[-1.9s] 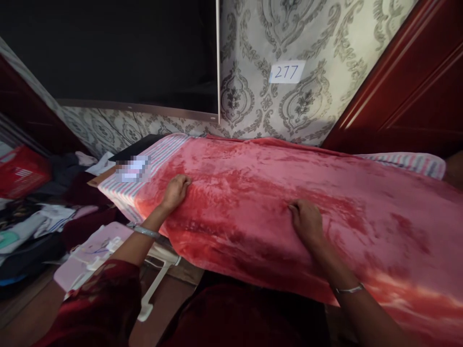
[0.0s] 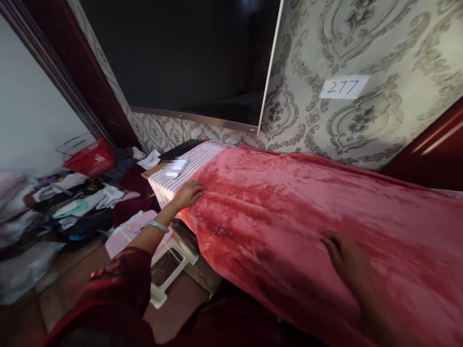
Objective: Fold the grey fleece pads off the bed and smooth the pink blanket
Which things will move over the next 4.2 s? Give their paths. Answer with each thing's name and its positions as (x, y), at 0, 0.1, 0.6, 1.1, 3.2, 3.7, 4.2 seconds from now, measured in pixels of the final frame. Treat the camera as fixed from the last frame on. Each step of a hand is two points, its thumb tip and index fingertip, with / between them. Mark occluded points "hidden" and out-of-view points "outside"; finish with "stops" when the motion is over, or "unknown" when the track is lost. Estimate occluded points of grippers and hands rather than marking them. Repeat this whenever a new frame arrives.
pink fleece blanket: (326, 231) (328, 235) (328, 235) (325, 233) hidden (285, 210) (301, 221)
left hand: (203, 193)/(204, 192) (203, 192)/(203, 194) (203, 179)/(207, 179) (212, 180)/(202, 171) unknown
right hand: (324, 238)/(321, 238) (324, 238)/(322, 239) (329, 241)/(330, 242) (358, 228)/(356, 230) (355, 255)/(356, 239) (394, 248)/(381, 247) (393, 251)/(395, 251)

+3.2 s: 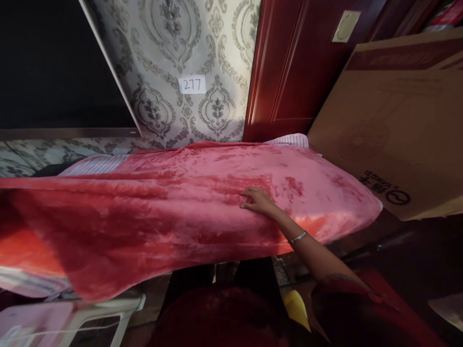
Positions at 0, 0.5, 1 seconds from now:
pink fleece blanket: hidden (200, 200) (212, 202)
right hand: (241, 206)/(239, 195) (251, 190)/(248, 193) (248, 193)/(251, 192)

